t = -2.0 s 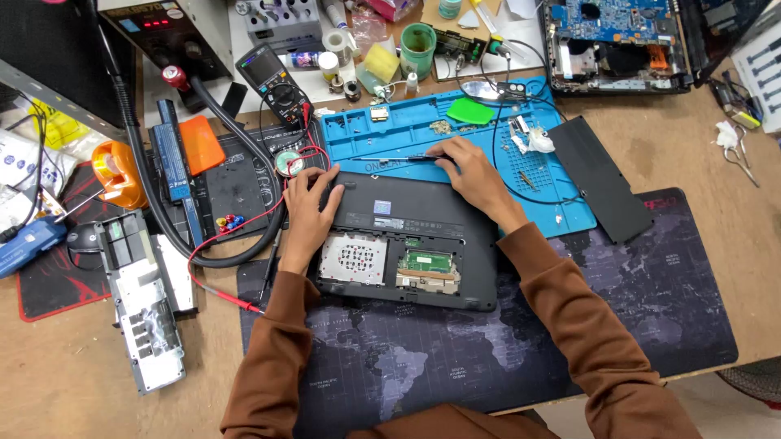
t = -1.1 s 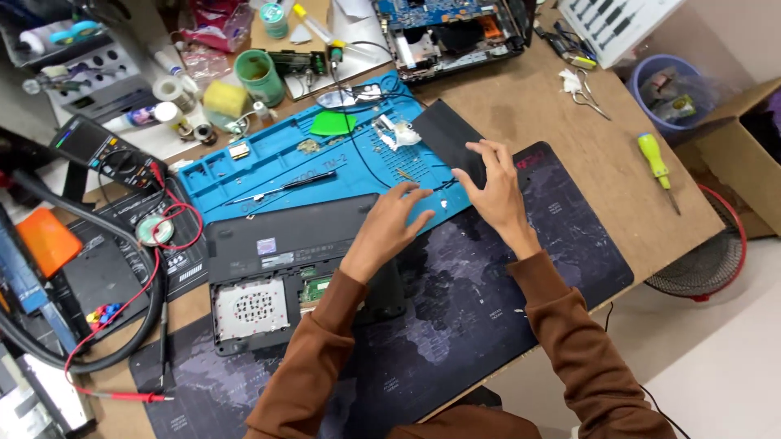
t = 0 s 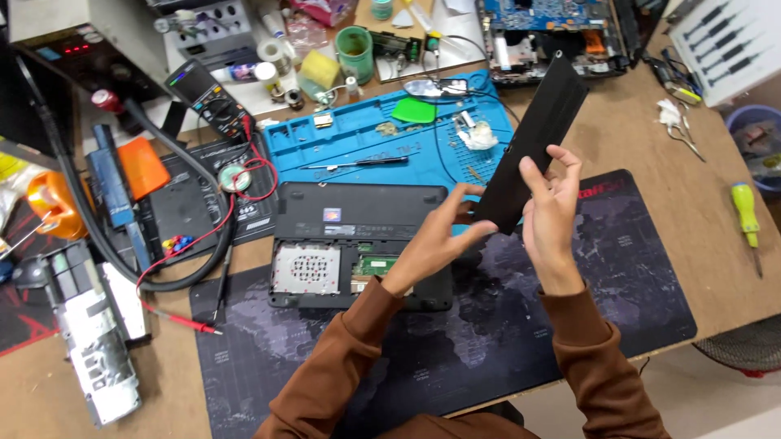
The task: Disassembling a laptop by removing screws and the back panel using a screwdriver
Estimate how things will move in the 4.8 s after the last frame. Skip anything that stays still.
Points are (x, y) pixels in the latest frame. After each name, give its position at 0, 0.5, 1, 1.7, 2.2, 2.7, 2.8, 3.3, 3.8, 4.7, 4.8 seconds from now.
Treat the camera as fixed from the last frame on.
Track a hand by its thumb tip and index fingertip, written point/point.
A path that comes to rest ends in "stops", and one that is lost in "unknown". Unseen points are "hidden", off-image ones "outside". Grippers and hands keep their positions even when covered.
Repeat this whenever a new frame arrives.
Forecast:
black laptop back panel: (532, 141) (355, 238) (341, 272) (343, 269) (347, 270) stops
left hand: (489, 226)/(486, 191) (295, 224)/(304, 212) (266, 261)/(265, 237) (273, 266)/(279, 244) (331, 275)/(329, 245) (324, 261)/(325, 238) (334, 264)/(326, 239) (360, 294)/(328, 241) (367, 296)/(342, 244) (400, 293)/(342, 245) (401, 293)/(343, 245)
right hand: (525, 161)/(554, 148) (394, 268)/(385, 203) (376, 309)/(365, 257) (376, 295)/(372, 262) (372, 297)/(370, 262) (373, 295)/(372, 263) (373, 294)/(373, 262) (374, 295)/(374, 265) (393, 299)/(402, 263) (405, 309)/(408, 294) (404, 309)/(405, 297)

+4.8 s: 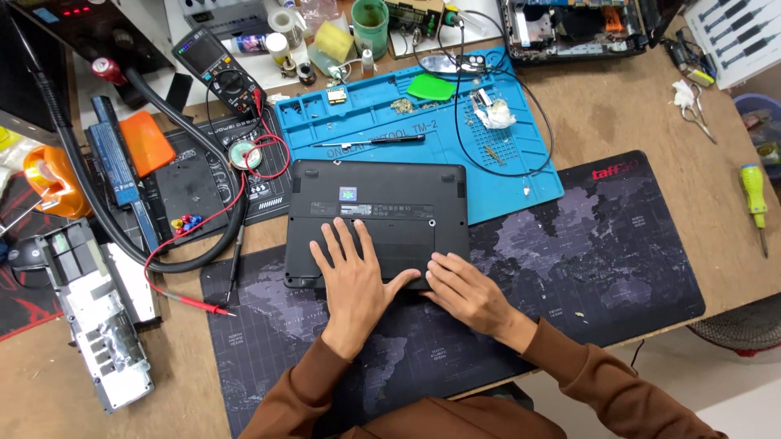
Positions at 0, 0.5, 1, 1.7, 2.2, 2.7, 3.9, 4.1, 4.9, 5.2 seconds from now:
left hand: (418, 273)/(359, 224) (417, 269)/(363, 222) (430, 251)/(427, 225) (407, 267)/(412, 236) (280, 262)/(277, 244) (289, 269)/(287, 248) (304, 270)/(290, 247) (320, 264)/(286, 235) (380, 286)/(374, 266) (374, 287)/(378, 276)
right hand: (422, 289)/(424, 276) (421, 287)/(429, 244) (421, 286)/(430, 231) (417, 290)/(410, 268) (325, 288)/(302, 262) (307, 288)/(278, 243) (326, 290)/(306, 275) (341, 288)/(324, 258) (394, 291)/(386, 265) (397, 291)/(386, 275)

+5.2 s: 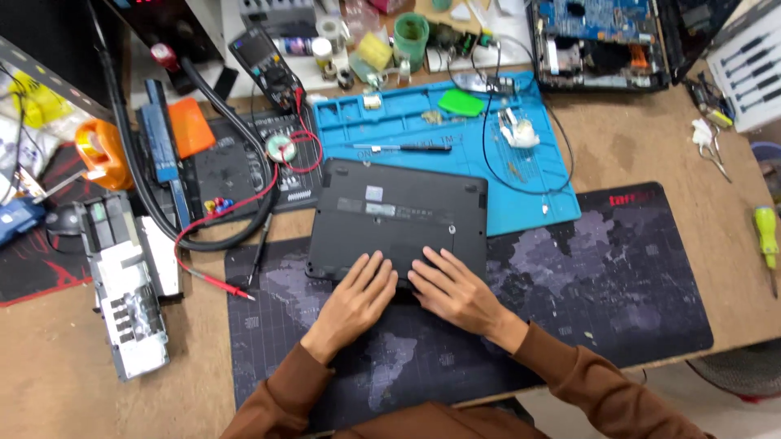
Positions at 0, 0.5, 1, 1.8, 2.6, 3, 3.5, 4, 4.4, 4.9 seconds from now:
black precision screwdriver with blue cap: (402, 148) (402, 148) (402, 148) (400, 152) (403, 158) (401, 164) (400, 168) stops
left hand: (393, 286)/(397, 276) (418, 290)/(415, 258) (455, 296)/(443, 245) (368, 293)/(370, 294) (385, 266)/(362, 266) (382, 274)/(359, 270) stops
right hand: (414, 292)/(406, 275) (418, 291)/(416, 260) (433, 293)/(443, 247) (421, 155)/(422, 150) (395, 191)/(425, 189) (393, 195)/(422, 191) stops

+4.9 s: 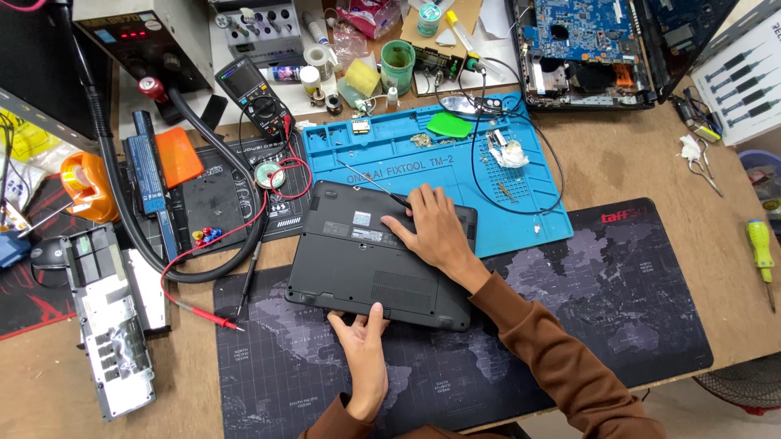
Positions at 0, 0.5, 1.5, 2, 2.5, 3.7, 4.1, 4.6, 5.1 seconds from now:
black laptop: (383, 255) (383, 255) (381, 255) (376, 274) (386, 264) (394, 254) (400, 260) (401, 263) (409, 260)
black laptop back panel: (367, 273) (367, 273) (363, 273) (343, 275) (353, 242) (368, 236) (371, 247) (369, 250) (376, 245)
black precision screwdriver with blue cap: (389, 193) (390, 194) (393, 190) (433, 211) (450, 313) (450, 278) (459, 254) (467, 170) (473, 156)
left hand: (375, 306)/(350, 292) (374, 306)/(351, 293) (373, 303)/(349, 295) (337, 295)/(314, 286) (373, 204)/(365, 193) (393, 204)/(384, 184) (388, 221)/(365, 203) (397, 186)/(387, 178) (414, 122)/(415, 124)
right hand: (385, 219)/(411, 213) (384, 219)/(412, 213) (387, 218)/(414, 214) (417, 235)/(448, 236) (419, 336)/(441, 337) (425, 315)/(448, 318) (455, 275)/(463, 276) (467, 185)/(459, 196) (471, 174)/(460, 183)

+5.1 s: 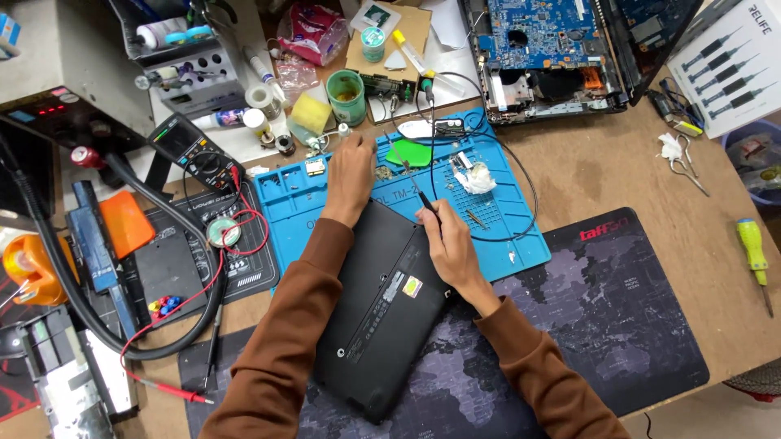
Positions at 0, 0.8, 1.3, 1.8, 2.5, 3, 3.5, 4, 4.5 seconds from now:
black precision screwdriver with blue cap: (423, 198) (429, 192) (429, 193) (426, 195) (416, 244) (403, 255) (413, 256) (448, 249) (457, 247)
tiny screw: hidden hidden hidden hidden (352, 261) (338, 264) (350, 264) (377, 263) (384, 259)
left hand: (370, 152)/(371, 153) (366, 153)/(369, 147) (366, 158)/(367, 153) (350, 162)/(353, 157) (342, 254)/(337, 241) (333, 268)/(332, 253) (345, 266)/(346, 255) (371, 262)/(374, 252) (380, 259)/(381, 251)
right hand: (427, 211)/(418, 220) (435, 208)/(426, 218) (436, 208)/(426, 219) (433, 211)/(421, 211) (444, 233)/(452, 219) (437, 247)/(444, 233) (443, 244)/(451, 232) (481, 235)/(487, 225) (491, 234)/(505, 226)

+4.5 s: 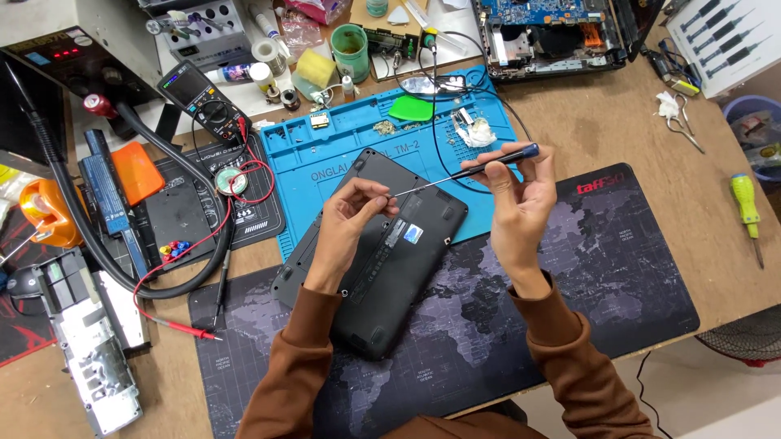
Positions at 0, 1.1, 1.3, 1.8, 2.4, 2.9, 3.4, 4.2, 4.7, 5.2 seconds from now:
black precision screwdriver with blue cap: (461, 174) (388, 199) (390, 200) (392, 205) (393, 199) (386, 193) (419, 174) (437, 195) stops
left hand: (386, 197)/(388, 190) (379, 219)/(383, 199) (387, 225)/(389, 203) (388, 226)/(391, 203) (393, 227)/(396, 195) (388, 231)/(393, 197) (369, 190)/(378, 178) (380, 103)/(381, 107) (377, 105)/(384, 106) (380, 146)/(380, 148)
right hand: (493, 158)/(506, 152) (393, 198)/(398, 182) (383, 207)/(397, 187) (383, 204)/(401, 192) (390, 201)/(407, 188) (384, 200)/(392, 169) (420, 180)/(410, 165) (414, 197)/(414, 195) (415, 194)/(417, 193) (406, 199)/(417, 182)

